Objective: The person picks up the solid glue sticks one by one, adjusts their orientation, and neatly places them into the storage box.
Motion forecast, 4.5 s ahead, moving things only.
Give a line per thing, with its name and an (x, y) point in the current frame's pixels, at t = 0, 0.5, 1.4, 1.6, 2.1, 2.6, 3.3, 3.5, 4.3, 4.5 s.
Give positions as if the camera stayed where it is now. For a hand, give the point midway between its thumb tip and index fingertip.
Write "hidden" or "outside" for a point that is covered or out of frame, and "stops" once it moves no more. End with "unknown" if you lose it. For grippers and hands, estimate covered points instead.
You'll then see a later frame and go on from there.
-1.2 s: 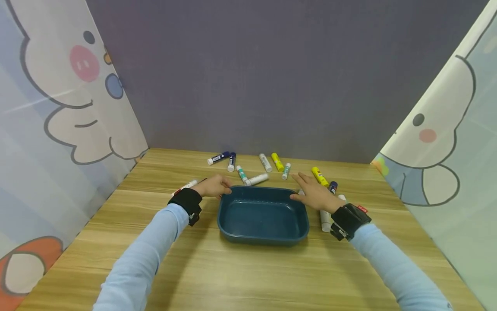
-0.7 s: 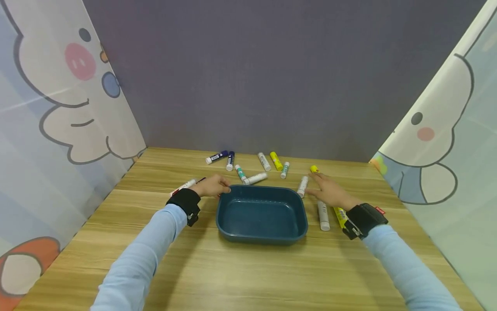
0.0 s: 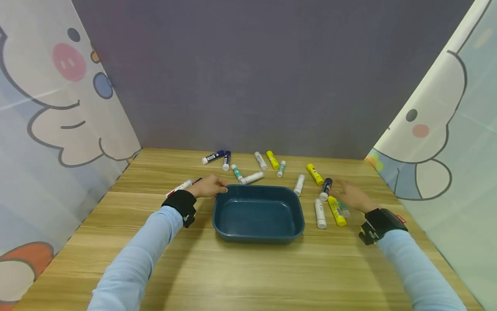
green and white glue stick: (342, 208) (342, 208) (342, 204) (343, 204) (343, 204) (342, 204) (344, 202) (345, 198) (327, 183) (319, 183)
right hand: (336, 187) (345, 196) (345, 205) (346, 205) (346, 206) (345, 205) (347, 203) (348, 199) (327, 181) (320, 180)

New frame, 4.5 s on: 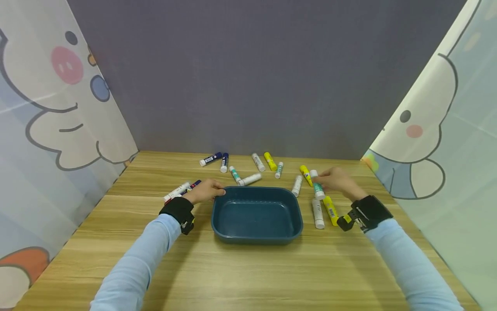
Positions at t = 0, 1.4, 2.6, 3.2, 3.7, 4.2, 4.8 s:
green and white glue stick: (317, 185) (284, 202) (278, 213) stops
right hand: (317, 182) (281, 201) (275, 214) (273, 215) (273, 212) (276, 202) (287, 194)

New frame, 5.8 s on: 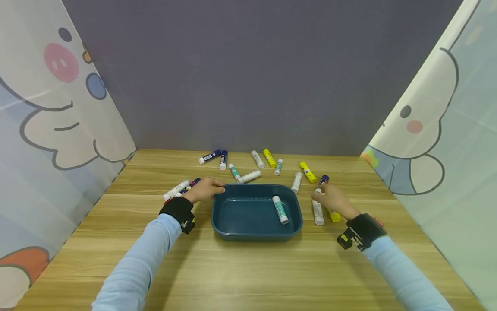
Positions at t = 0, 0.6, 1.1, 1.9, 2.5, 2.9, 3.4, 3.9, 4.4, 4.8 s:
large yellow glue stick: (334, 213) (334, 213) (332, 206) (332, 206) (332, 205) (333, 205) (331, 203) (316, 197) (302, 196) (288, 198)
right hand: (318, 194) (331, 200) (331, 204) (331, 210) (331, 211) (332, 208) (330, 203) (315, 195) (297, 191) (283, 195)

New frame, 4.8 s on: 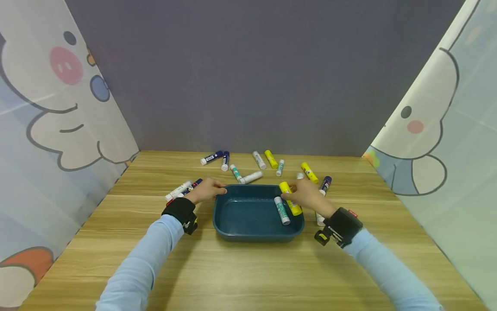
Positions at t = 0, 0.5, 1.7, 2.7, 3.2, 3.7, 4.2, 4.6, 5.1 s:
large yellow glue stick: (290, 199) (280, 209) (277, 210) stops
right hand: (284, 196) (275, 205) (272, 210) (274, 209) (273, 207) (272, 204) (283, 196) (296, 193) (310, 197)

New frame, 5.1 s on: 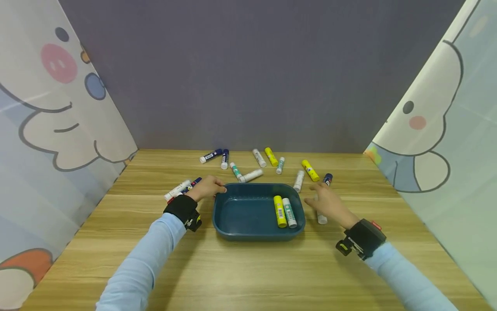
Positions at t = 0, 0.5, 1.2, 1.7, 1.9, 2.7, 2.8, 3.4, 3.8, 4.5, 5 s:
large white glue stick: (322, 216) (322, 216) (323, 207) (319, 205) (319, 205) (317, 200) (316, 200) (305, 190) (296, 191) (275, 202) (271, 205)
right hand: (311, 195) (321, 203) (320, 211) (319, 210) (318, 211) (315, 200) (313, 199) (300, 189) (290, 189) (270, 203) (268, 208)

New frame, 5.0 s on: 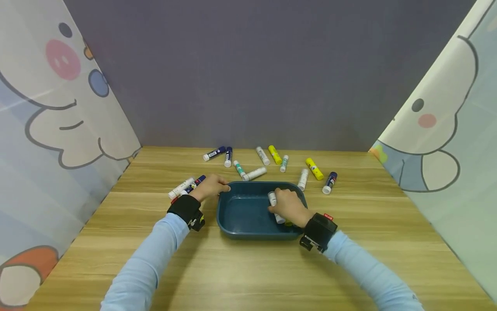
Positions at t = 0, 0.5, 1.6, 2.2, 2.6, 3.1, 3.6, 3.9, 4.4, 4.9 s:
large white glue stick: (276, 207) (277, 207) (279, 212) (244, 212) stops
right hand: (272, 207) (272, 205) (273, 203) (293, 183) (313, 175) (335, 177) (334, 185) (333, 186) (330, 187) (329, 189)

